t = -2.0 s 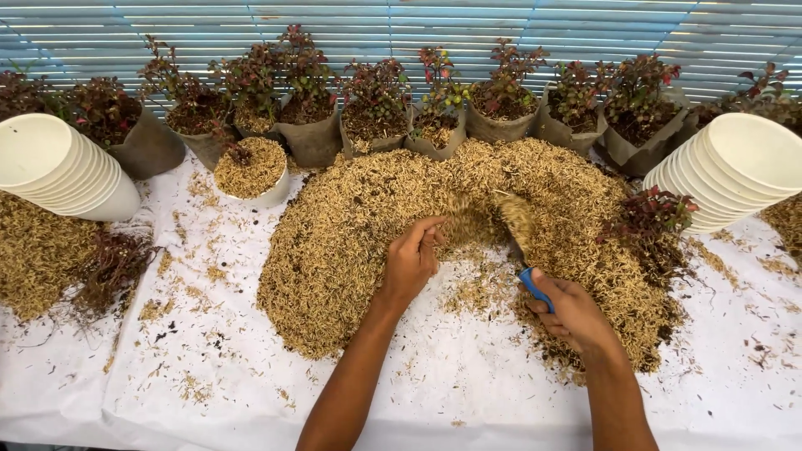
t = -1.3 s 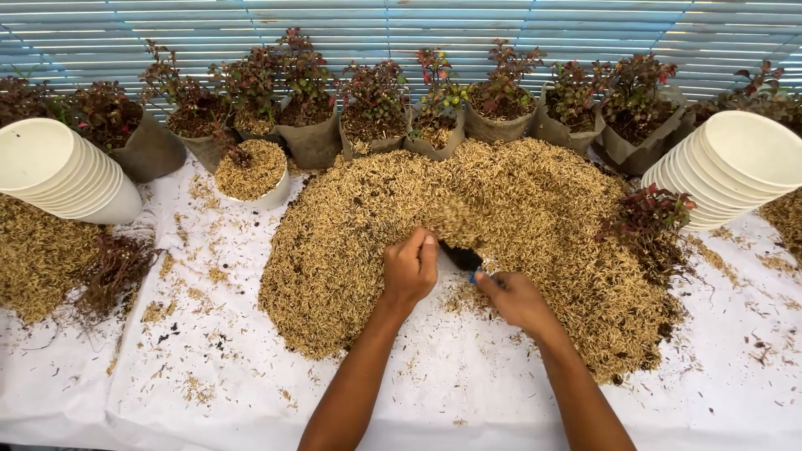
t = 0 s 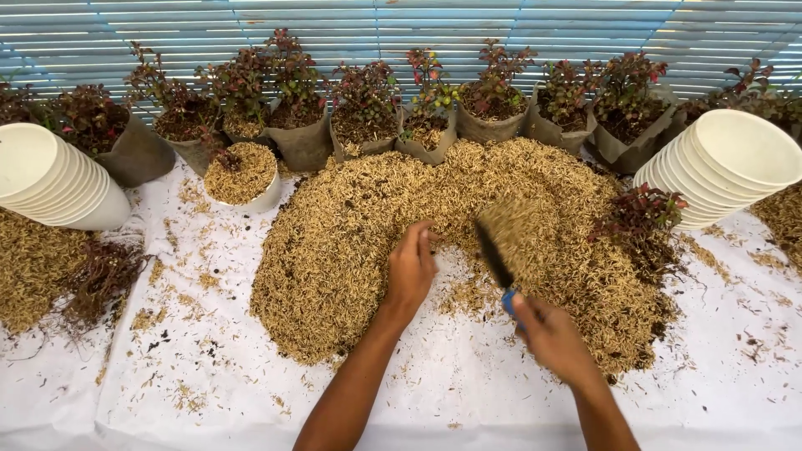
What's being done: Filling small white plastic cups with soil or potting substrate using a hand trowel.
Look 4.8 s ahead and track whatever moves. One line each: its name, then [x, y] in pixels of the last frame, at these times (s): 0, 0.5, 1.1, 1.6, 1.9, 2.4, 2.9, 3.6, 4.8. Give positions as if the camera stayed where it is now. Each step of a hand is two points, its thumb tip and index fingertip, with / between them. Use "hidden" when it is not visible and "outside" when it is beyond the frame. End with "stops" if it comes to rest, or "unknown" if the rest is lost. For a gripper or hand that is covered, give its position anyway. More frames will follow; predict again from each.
hand trowel with blue handle: [501, 276] [507, 292] [509, 292] [515, 299] [514, 277] [510, 279] stops
small white plastic cup: [747, 149] [747, 149] [747, 149] [747, 149] [747, 149] [747, 149] [746, 140] [763, 136] [458, 240]
left hand: [427, 238]/[435, 225] [419, 239]/[430, 237] [436, 243]/[446, 251] [442, 244]/[450, 246] [444, 246]/[454, 244] [448, 246]/[453, 242] [454, 250]/[454, 258] [451, 250]/[454, 248] [470, 278]/[424, 223]
right hand: [513, 301]/[505, 323] [518, 317]/[515, 333] [520, 318]/[516, 331] [524, 318]/[533, 339] [510, 294]/[525, 293] [524, 272]/[537, 271] [725, 183]/[736, 173] [732, 199]/[755, 160] [512, 276]/[494, 247]

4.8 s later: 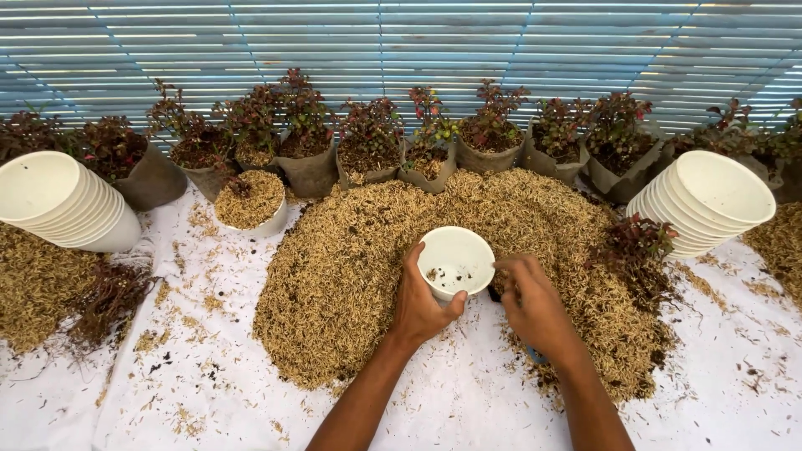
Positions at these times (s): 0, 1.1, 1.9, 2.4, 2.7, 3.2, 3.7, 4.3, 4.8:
hand trowel with blue handle: [499, 298] [515, 295] [511, 261] [499, 248] [536, 270] [527, 350] [538, 319] [518, 259] [545, 323]
right hand: [508, 297]/[490, 268] [513, 310]/[524, 304] [513, 295]/[525, 290] [511, 278]/[520, 272] [542, 301]/[551, 300] [542, 377]/[553, 380] [548, 342]/[562, 341] [527, 292]/[540, 277] [558, 351]/[566, 359]

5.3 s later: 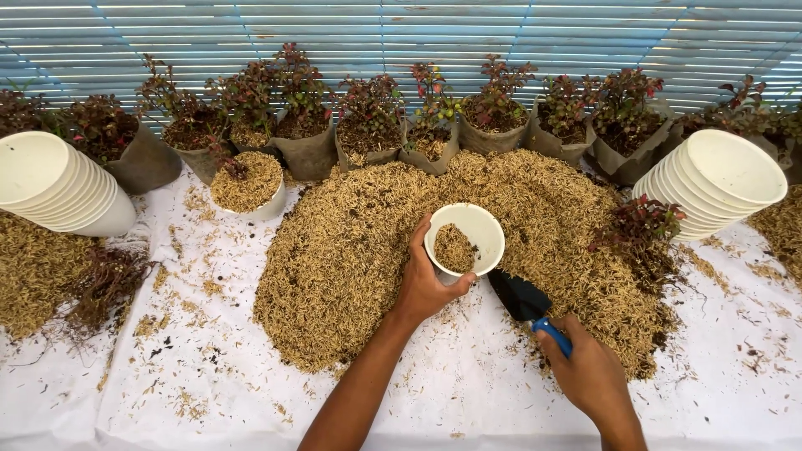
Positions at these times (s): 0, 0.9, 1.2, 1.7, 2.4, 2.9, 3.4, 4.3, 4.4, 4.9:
hand trowel with blue handle: [531, 312] [507, 175] [501, 161] [476, 197] [486, 210] [483, 224] [476, 227] [503, 213] [507, 211] [493, 226]
right hand: [541, 335]/[550, 333] [529, 210]/[541, 181] [500, 191]/[489, 176] [457, 230]/[457, 206] [492, 215]/[486, 223] [488, 225]/[482, 232] [486, 231]/[474, 227] [513, 220]/[515, 237] [518, 216]/[510, 227] [511, 236]/[500, 236]

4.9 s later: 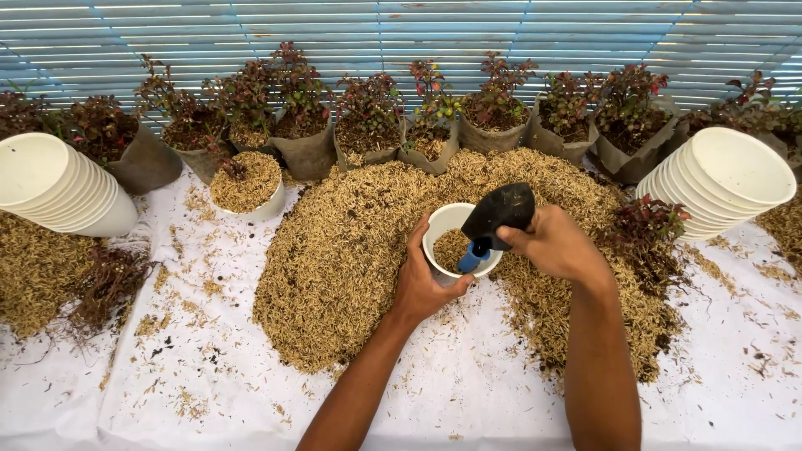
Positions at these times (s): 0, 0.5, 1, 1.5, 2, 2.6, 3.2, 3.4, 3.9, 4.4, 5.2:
hand trowel with blue handle: [490, 227] [489, 218] [492, 214] [493, 214] [473, 223] [485, 207] [478, 216] [476, 216] [501, 209] [501, 220] [498, 219]
left hand: [472, 280]/[428, 223] [469, 280]/[426, 225] [472, 278]/[427, 221] [470, 288]/[443, 193] [459, 289]/[448, 203] stops
right hand: [508, 237]/[497, 236] [500, 228]/[495, 229] [499, 223]/[496, 225] [496, 218]/[497, 228] [488, 236]/[479, 233] [500, 217]/[490, 212] [492, 228]/[481, 222] [490, 228]/[479, 223] [518, 220]/[508, 222] [519, 234]/[509, 238] [516, 234]/[508, 233]

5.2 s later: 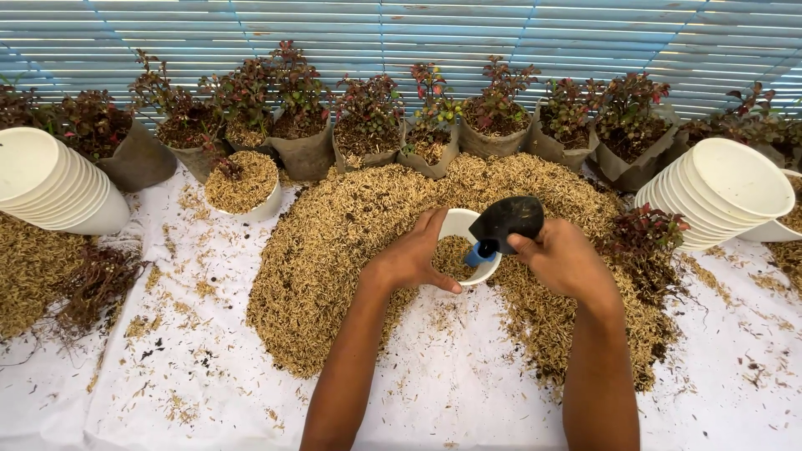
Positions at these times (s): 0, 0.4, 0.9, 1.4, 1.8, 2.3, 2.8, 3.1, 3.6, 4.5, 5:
hand trowel with blue handle: [499, 228] [505, 213] [493, 216] [478, 218] [476, 225] [500, 223] [503, 213] [491, 209] [471, 226] [487, 216] [477, 226]
right hand: [516, 244]/[508, 242] [519, 222]/[509, 220] [506, 228]/[497, 225] [493, 228]/[483, 223] [494, 235]/[480, 229] [520, 233]/[509, 234] [525, 229]/[514, 233] [510, 223]/[500, 224] [488, 240]/[475, 236] [509, 236]/[496, 236] [495, 238]/[481, 235]

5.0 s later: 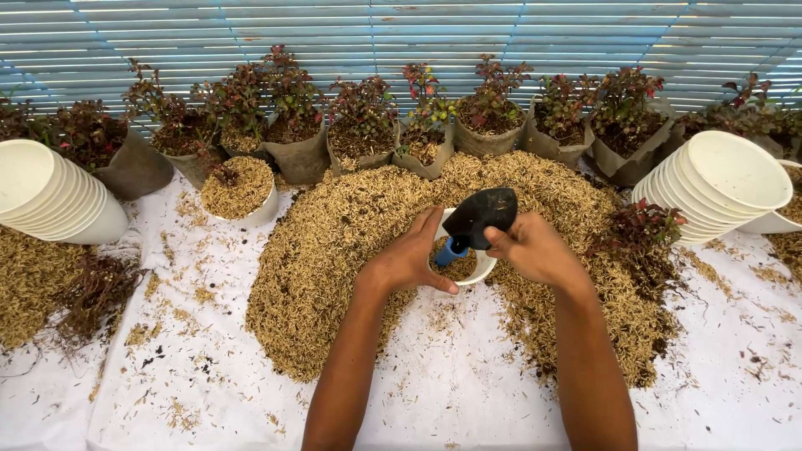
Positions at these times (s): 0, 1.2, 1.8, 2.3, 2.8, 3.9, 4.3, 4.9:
hand trowel with blue handle: [471, 225] [476, 222] [492, 212] [491, 229] [472, 234] [490, 220] [487, 211] [492, 216]
right hand: [489, 237]/[475, 235] [494, 235]/[481, 233] [509, 228]/[502, 231] [507, 243]/[499, 248] [494, 249]/[483, 250] [508, 230]/[496, 234] [509, 226]/[497, 225] [510, 225]/[500, 225]

